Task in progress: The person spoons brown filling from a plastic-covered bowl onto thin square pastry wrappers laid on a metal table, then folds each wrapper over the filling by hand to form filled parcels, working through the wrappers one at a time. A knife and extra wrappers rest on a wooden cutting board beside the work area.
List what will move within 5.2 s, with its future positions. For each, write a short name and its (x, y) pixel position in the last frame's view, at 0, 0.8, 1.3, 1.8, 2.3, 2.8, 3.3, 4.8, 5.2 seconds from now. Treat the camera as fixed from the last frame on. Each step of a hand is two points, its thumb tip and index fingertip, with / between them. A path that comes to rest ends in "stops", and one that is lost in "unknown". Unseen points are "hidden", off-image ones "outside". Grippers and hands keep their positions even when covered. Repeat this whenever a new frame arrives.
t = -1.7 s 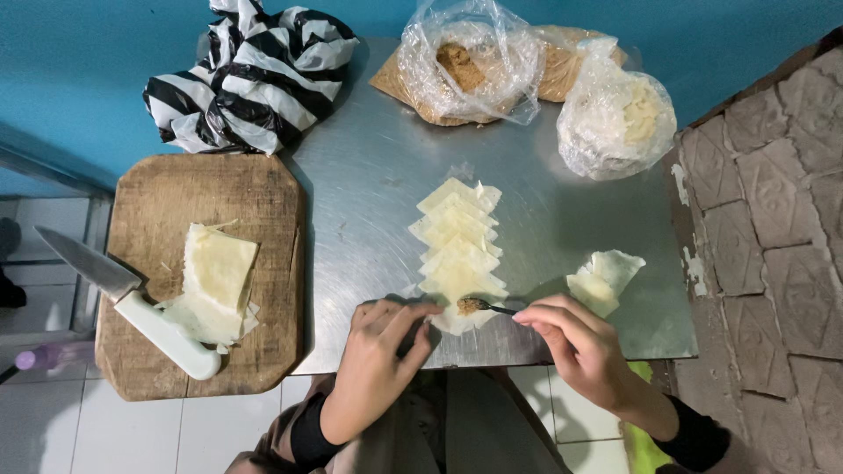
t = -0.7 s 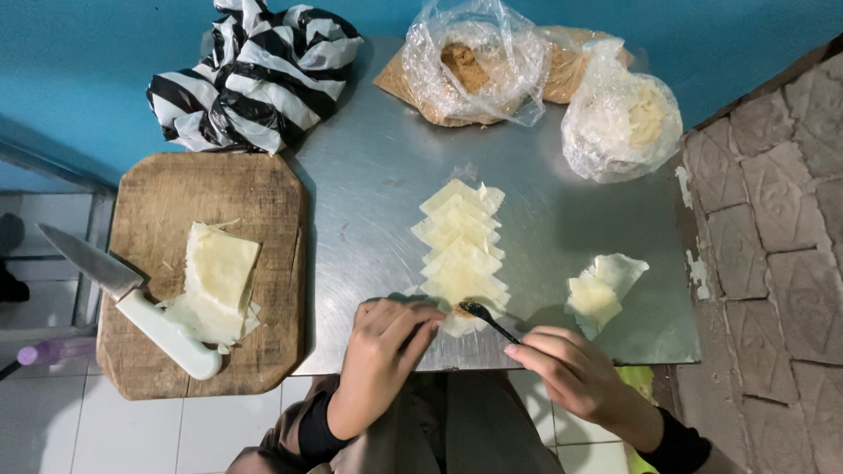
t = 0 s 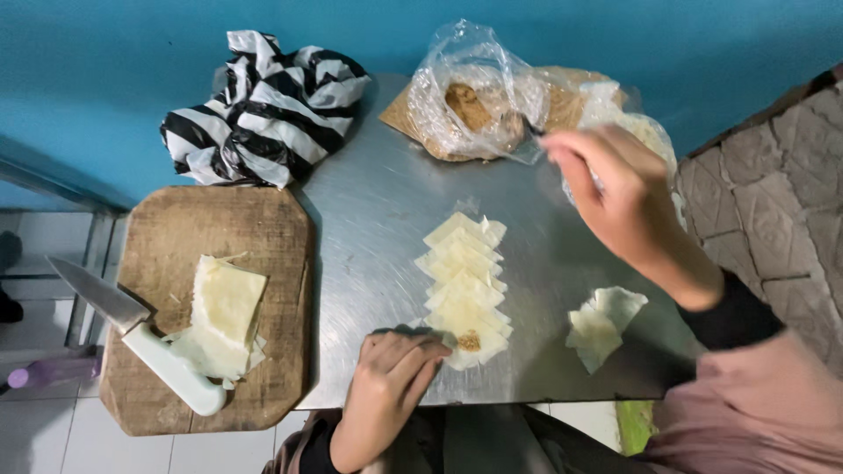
small black spoon: (531, 129) (489, 114) (506, 104) (535, 247) (505, 307) (502, 316) (506, 318) (501, 319) (498, 309)
right hand: (563, 157)/(559, 148) (513, 110)/(500, 108) (553, 101)/(535, 100) (593, 232)/(576, 239) (554, 302)/(537, 304) (550, 314)/(533, 316) (558, 320)/(541, 321) (551, 326)/(536, 324) (550, 314)/(534, 314)

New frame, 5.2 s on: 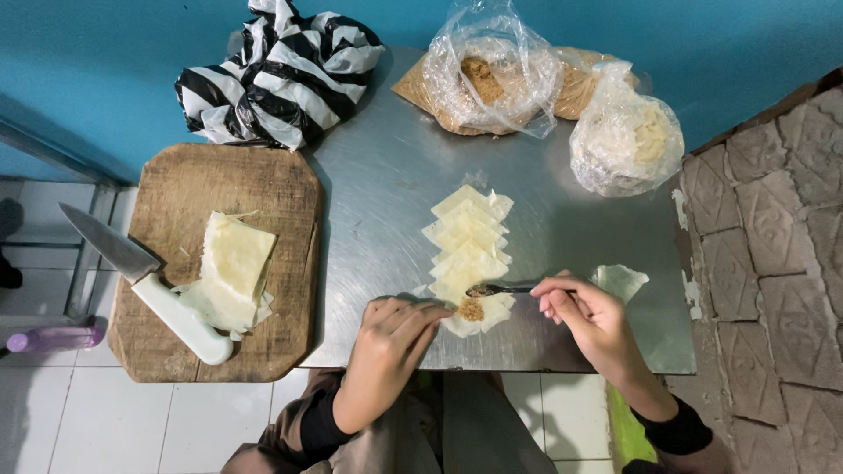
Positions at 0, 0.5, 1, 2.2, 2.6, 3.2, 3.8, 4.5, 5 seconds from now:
small black spoon: (501, 288) (498, 298) (555, 151) (495, 99) stops
left hand: (436, 325)/(446, 310) (437, 327)/(446, 310) (441, 333)/(444, 317) (441, 339)/(438, 319) (443, 339)/(444, 324) (450, 341)/(455, 319) (450, 348)/(464, 318) stops
right hand: (552, 296)/(536, 296) (551, 303)/(533, 303) (612, 161)/(591, 158) (532, 316)/(532, 298) (514, 333)/(521, 318) (503, 324)/(513, 314) (479, 335)/(488, 311) (483, 334)/(482, 316) (486, 334)/(477, 315)

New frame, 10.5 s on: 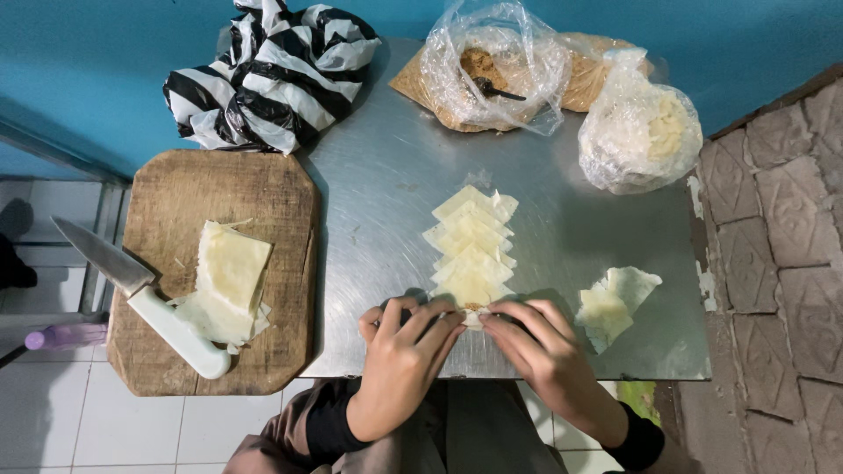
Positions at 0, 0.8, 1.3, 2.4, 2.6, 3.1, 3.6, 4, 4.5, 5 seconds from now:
thin square pastry wrapper: (472, 315) (472, 307) (472, 304) (472, 303) (473, 303) stops
left hand: (459, 333)/(459, 317) (455, 321)/(455, 302) (460, 312)/(452, 300) (461, 309)/(457, 301) (462, 307)/(454, 301) (458, 307)/(455, 298) (463, 309)/(452, 299) (461, 307)/(450, 294) (465, 308)/(463, 293) (464, 304)/(463, 287)
right hand: (497, 337)/(488, 315) (499, 319)/(482, 304) (486, 312)/(488, 301) (491, 310)/(482, 301) (485, 305)/(483, 294) (485, 305)/(485, 292) (487, 320)/(488, 299) (491, 313)/(487, 301) (488, 310)/(486, 297) (488, 306)/(489, 294)

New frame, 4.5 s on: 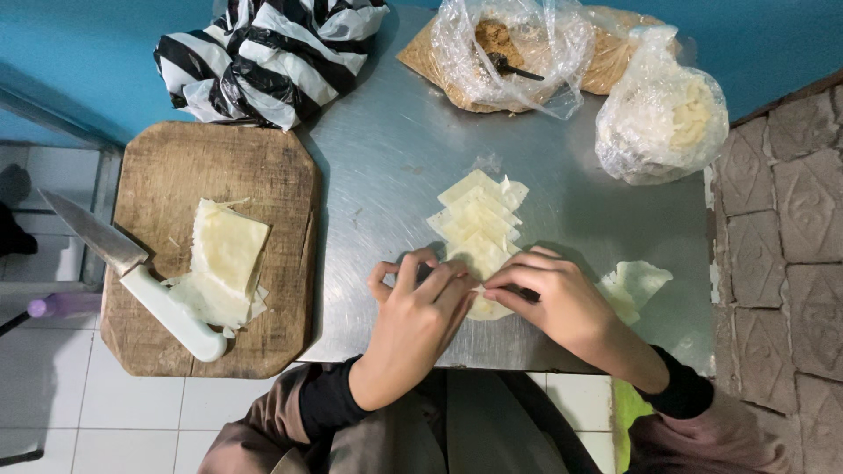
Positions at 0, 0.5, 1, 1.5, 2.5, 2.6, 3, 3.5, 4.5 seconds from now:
thin square pastry wrapper: (478, 287) (480, 285) (478, 281) (478, 277) (480, 270) (479, 269) (478, 259) (476, 252) (534, 323)
left hand: (468, 296)/(466, 281) (467, 292)/(466, 274) (470, 288)/(461, 271) (457, 291)/(466, 267) (465, 282)/(466, 253) (467, 287)/(464, 250) (464, 294)/(462, 267) (467, 296)/(462, 269) (459, 296)/(454, 274)
right hand: (491, 298)/(489, 285) (491, 295)/(493, 282) (491, 300)/(487, 279) (490, 288)/(486, 268) (493, 294)/(487, 276) (494, 291)/(487, 274) (492, 278)/(486, 255) (490, 263)/(483, 235) (552, 338)/(550, 315)

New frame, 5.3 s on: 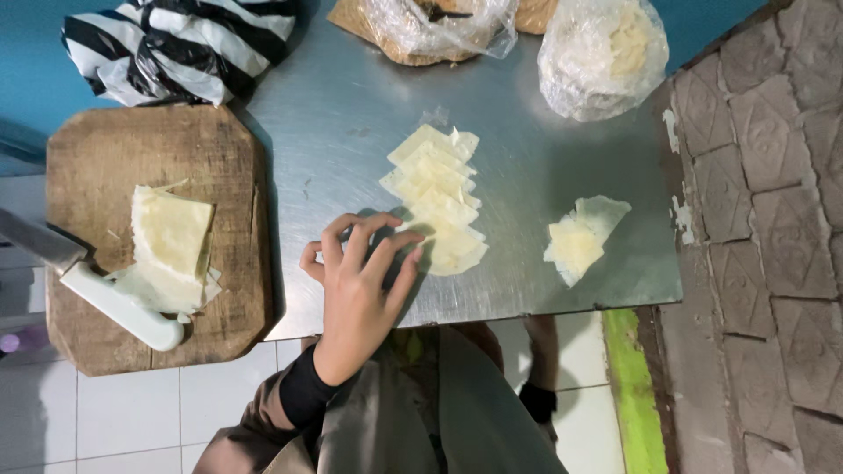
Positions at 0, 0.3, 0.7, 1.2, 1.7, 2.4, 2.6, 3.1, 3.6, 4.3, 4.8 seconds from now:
small black spoon: (447, 15) (447, 15) (447, 15) (447, 15) (447, 15) (447, 15) (447, 15) (447, 15) outside outside (510, 25)
left hand: (415, 254)/(414, 240) (419, 263)/(418, 249) (418, 261)/(419, 249) (411, 259)/(413, 248) (410, 254)/(410, 244) (404, 256)/(400, 235) (416, 269)/(413, 244) (414, 271)/(410, 250) (422, 291)/(414, 266) (423, 293)/(414, 269) (414, 276)/(411, 250)
right hand: (495, 285)/(501, 272) (479, 245)/(491, 228) (472, 233)/(485, 216) (475, 237)/(490, 216) (483, 250)/(503, 223) (486, 306)/(493, 285) (543, 359)/(539, 347) (504, 78)/(499, 31) (457, 5)/outside outside (564, 27)/(544, 32)

